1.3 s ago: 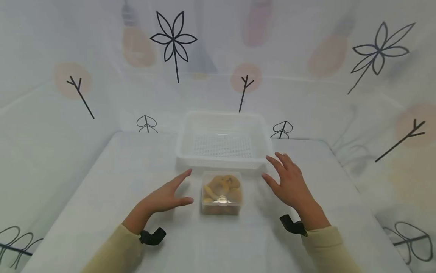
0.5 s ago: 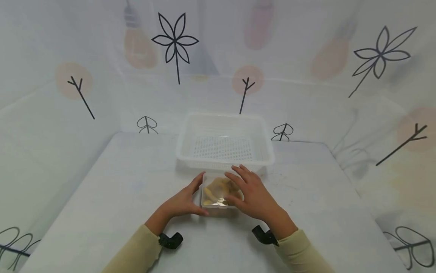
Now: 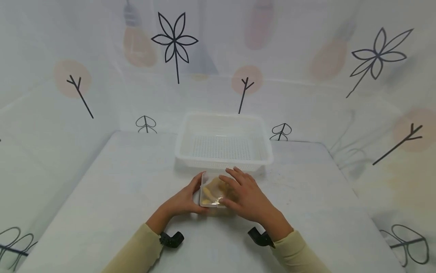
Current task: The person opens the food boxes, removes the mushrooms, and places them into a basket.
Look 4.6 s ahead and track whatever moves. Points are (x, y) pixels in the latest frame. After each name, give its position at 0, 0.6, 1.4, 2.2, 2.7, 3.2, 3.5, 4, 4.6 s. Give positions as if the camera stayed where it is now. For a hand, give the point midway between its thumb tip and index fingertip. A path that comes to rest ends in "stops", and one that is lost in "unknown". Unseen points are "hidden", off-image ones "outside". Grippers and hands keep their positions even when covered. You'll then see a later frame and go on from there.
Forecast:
clear hinged food box lid: (220, 189) (220, 190) (218, 191) (219, 190) (219, 187) (219, 175) (220, 167) (220, 159) (219, 155)
right hand: (226, 190) (217, 198) (218, 199) (216, 200) (220, 198) (222, 182) (225, 167) (235, 151) (241, 146)

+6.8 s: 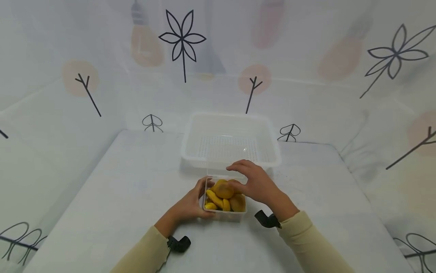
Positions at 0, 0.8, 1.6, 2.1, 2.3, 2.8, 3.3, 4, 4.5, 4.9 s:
yellow-brown mushroom: (223, 190) (224, 191) (224, 190) (224, 191) (224, 190) (225, 191) (226, 191) (227, 185) (237, 172) (246, 158)
right hand: (233, 178) (226, 194) (228, 194) (228, 195) (228, 194) (228, 194) (230, 195) (233, 184) (247, 170) (258, 155)

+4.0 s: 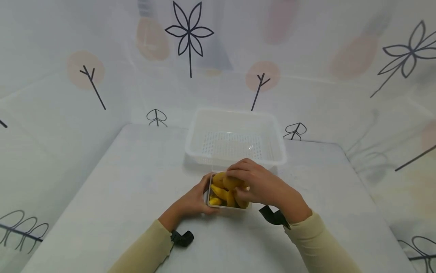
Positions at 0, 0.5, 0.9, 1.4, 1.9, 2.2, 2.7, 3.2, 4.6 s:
yellow-brown mushroom: (232, 184) (243, 170) (253, 156) (266, 143) (270, 139) (267, 136) (262, 138) (260, 147) (260, 152)
right hand: (238, 182) (252, 169) (264, 154) (277, 139) (281, 134) (279, 131) (272, 132) (271, 140) (267, 144)

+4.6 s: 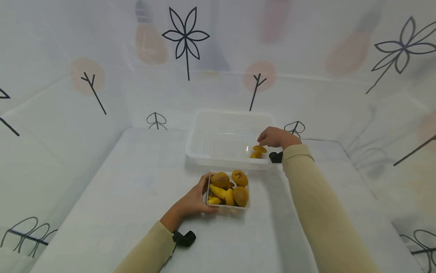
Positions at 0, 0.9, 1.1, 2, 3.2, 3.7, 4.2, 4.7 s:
yellow-brown mushroom with marked cap: (240, 178) (240, 178) (240, 178) (240, 178) (239, 177) (239, 177) (240, 174) (242, 167)
right hand: (265, 144) (265, 148) (264, 151) (253, 167) (240, 180) (241, 179) (242, 174) (247, 165)

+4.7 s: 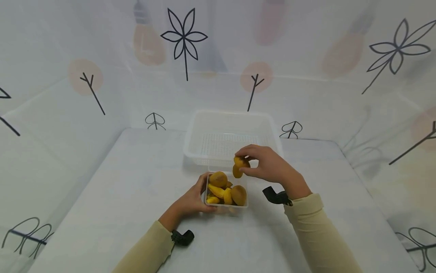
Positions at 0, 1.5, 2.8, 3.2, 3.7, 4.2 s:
yellow-brown mushroom with marked cap: (240, 166) (257, 136) (248, 138) (248, 142) (246, 146) (247, 150)
right hand: (245, 164) (265, 127) (255, 130) (255, 135) (252, 140) (252, 140)

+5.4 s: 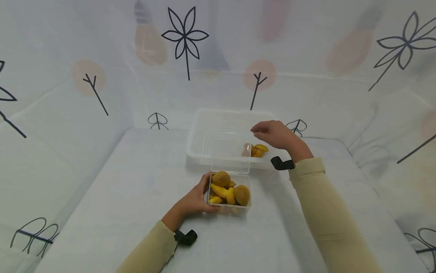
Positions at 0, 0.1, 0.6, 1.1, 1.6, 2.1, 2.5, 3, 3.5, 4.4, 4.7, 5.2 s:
yellow-brown mushroom: (242, 195) (242, 195) (242, 195) (242, 195) (242, 195) (242, 195) (242, 195) (241, 195) (241, 194) (244, 184) (247, 174) (256, 160)
right hand: (260, 134) (261, 134) (261, 145) (258, 162) (253, 177) (248, 190) (246, 198) (245, 200) (244, 199) (251, 181) (255, 173) (267, 155)

